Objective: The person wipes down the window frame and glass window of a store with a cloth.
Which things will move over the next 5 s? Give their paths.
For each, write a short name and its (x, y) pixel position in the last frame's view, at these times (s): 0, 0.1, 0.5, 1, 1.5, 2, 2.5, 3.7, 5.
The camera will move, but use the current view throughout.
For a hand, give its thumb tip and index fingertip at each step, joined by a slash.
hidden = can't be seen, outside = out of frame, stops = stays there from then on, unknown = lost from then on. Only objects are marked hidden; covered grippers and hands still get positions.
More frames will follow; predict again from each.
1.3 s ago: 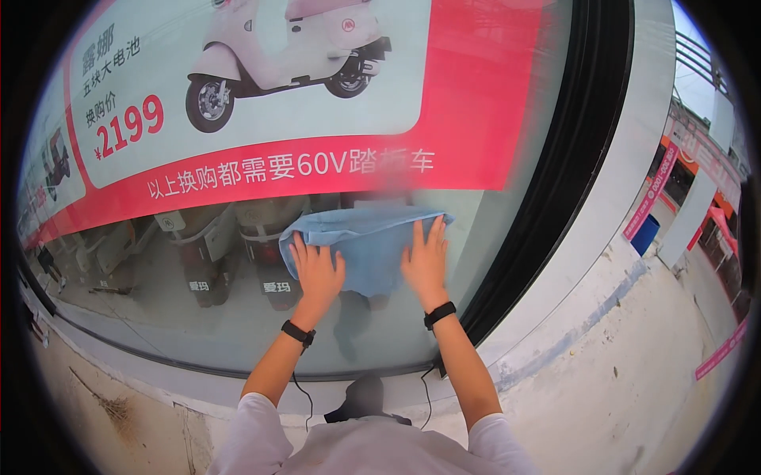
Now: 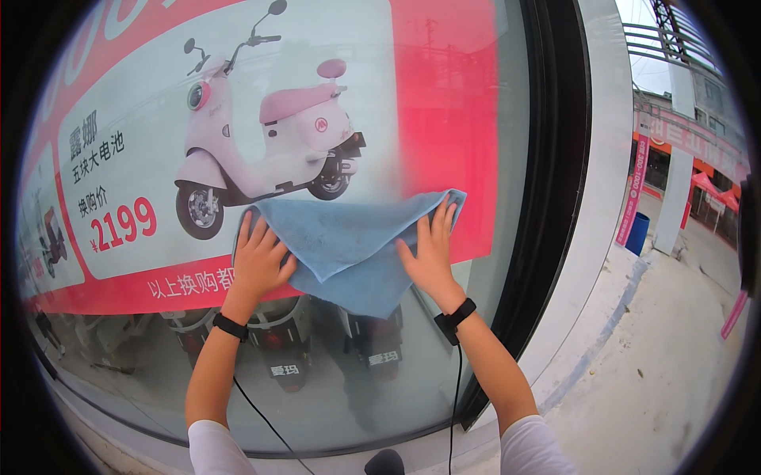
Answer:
blue cleaning cloth: (351, 247) (343, 256) (348, 231) (334, 245) (389, 249) (439, 265) (378, 271) (333, 318) (210, 376)
left hand: (292, 255)/(289, 233) (295, 259)/(291, 236) (273, 241)/(281, 217) (284, 230)/(295, 204) (348, 234)/(353, 208) (387, 257)/(396, 237) (325, 257)/(323, 226) (298, 331)/(290, 306) (210, 382)/(195, 377)
right hand: (399, 242)/(420, 205) (392, 257)/(410, 220) (419, 233)/(430, 195) (384, 243)/(388, 203) (433, 265)/(458, 241) (482, 253)/(500, 229) (424, 274)/(430, 240) (384, 328)/(394, 299) (225, 384)/(210, 356)

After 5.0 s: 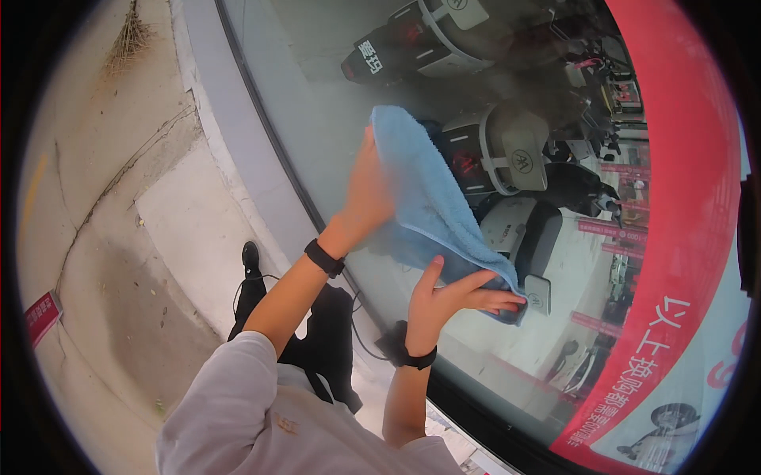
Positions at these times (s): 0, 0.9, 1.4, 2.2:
blue cleaning cloth: (434, 214) (367, 172) (455, 263) (415, 409)
left hand: (409, 184)/(404, 144) (361, 191)/(355, 177) (420, 254)/(425, 231) (405, 416)/(425, 403)
right hand: (435, 258)/(499, 270) (346, 202)/(361, 167) (501, 338)/(536, 322) (396, 424)/(429, 425)

